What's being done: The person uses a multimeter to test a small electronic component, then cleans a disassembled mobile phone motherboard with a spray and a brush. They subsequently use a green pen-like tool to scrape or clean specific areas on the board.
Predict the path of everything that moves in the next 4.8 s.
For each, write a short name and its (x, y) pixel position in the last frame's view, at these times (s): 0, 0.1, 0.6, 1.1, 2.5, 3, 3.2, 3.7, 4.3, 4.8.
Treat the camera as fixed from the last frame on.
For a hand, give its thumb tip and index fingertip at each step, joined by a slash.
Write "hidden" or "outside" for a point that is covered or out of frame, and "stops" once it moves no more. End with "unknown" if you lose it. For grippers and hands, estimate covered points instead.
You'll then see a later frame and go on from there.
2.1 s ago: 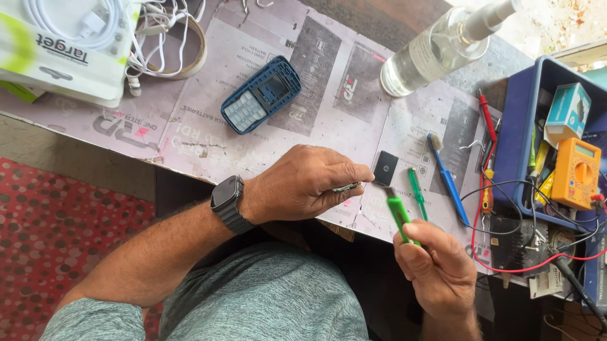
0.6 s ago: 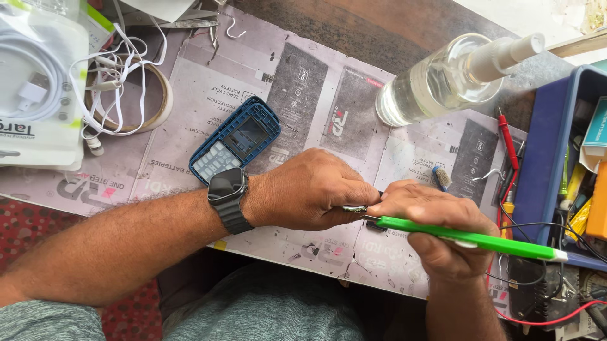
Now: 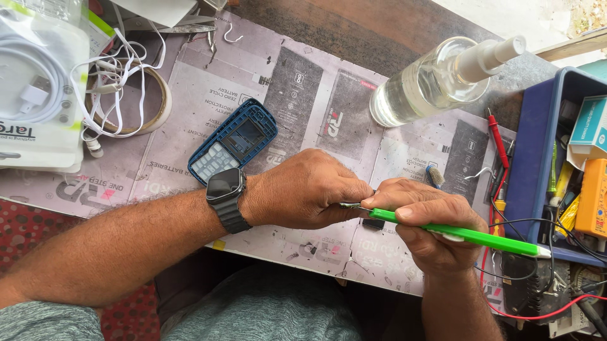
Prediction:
green pen-like cutter knife: (450, 232) (450, 232) (452, 232) (452, 232) (461, 247) (461, 251) (458, 252) (455, 252) (451, 254) (449, 263)
right hand: (404, 231)/(403, 214) (404, 231)/(403, 214) (403, 230)/(401, 215) (403, 229)/(403, 215) (407, 236)/(409, 223) (405, 239)/(407, 225) (402, 242)/(404, 229) (401, 244)/(400, 229) (398, 246)/(396, 232) (385, 240)/(397, 231)

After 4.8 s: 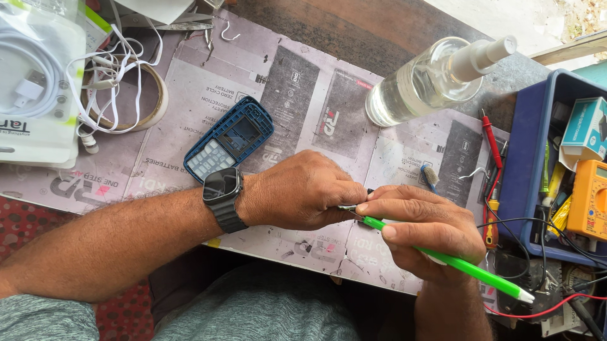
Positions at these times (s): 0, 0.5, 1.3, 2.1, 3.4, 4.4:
small phone circuit board: (344, 207) (344, 201) (343, 201) (346, 206) (347, 206) (374, 204)
green pen-like cutter knife: (442, 257) (442, 252) (441, 249) (451, 252) (534, 264) (486, 195)
blue toothbrush: (432, 186) (432, 186) (432, 186) (432, 186) (432, 186) (456, 235)
left hand: (357, 225)/(361, 207) (360, 220)/(359, 204) (361, 219)/(355, 204) (361, 224)/(364, 205) (359, 221)/(349, 207) (397, 210)/(388, 197)
right hand: (380, 235)/(391, 226) (378, 223)/(391, 216) (378, 217)/(392, 214) (394, 232)/(400, 222) (450, 228)/(460, 211) (439, 239)/(458, 218)

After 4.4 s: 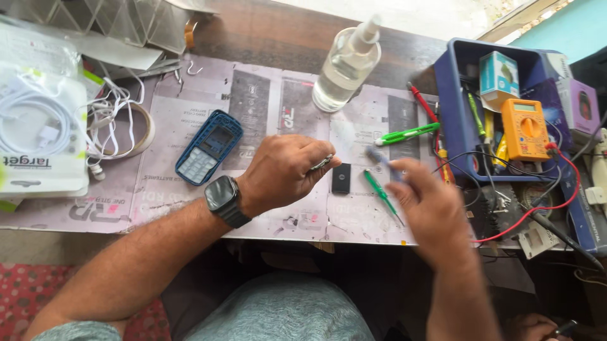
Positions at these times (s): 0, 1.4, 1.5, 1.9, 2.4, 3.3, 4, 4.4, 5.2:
small phone circuit board: (321, 164) (331, 179) (332, 182) (332, 182) (336, 181) (329, 181) stops
blue toothbrush: (396, 176) (354, 197) (352, 199) (355, 198) (351, 200) (347, 199) (348, 197) (348, 198) (357, 202)
left hand: (338, 163)/(329, 155) (355, 184)/(348, 170) (353, 183)/(347, 170) (352, 182)/(347, 171) (353, 182)/(347, 172) (349, 180)/(341, 171) stops
right hand: (388, 186)/(395, 165) (351, 210)/(365, 189) (352, 211)/(364, 190) (352, 211)/(363, 190) (354, 212)/(366, 192) (350, 212)/(361, 191) (349, 210)/(359, 189) (346, 211)/(357, 191) (347, 216)/(357, 187)

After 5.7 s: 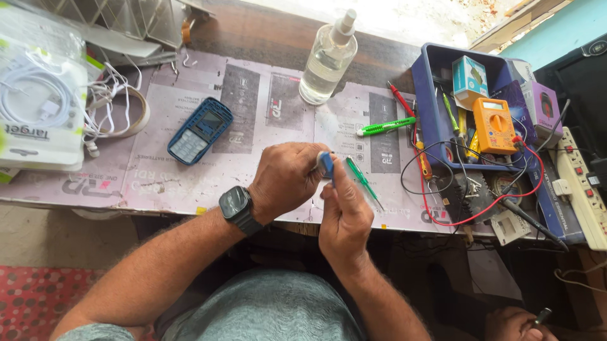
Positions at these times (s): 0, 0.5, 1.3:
blue toothbrush: (330, 174) (331, 177) (360, 185)
left hand: (334, 162)/(330, 157) (331, 160)/(324, 158) (325, 178)/(331, 178)
right hand: (327, 188)/(337, 161) (332, 188)/(338, 163) (353, 191)/(359, 169)

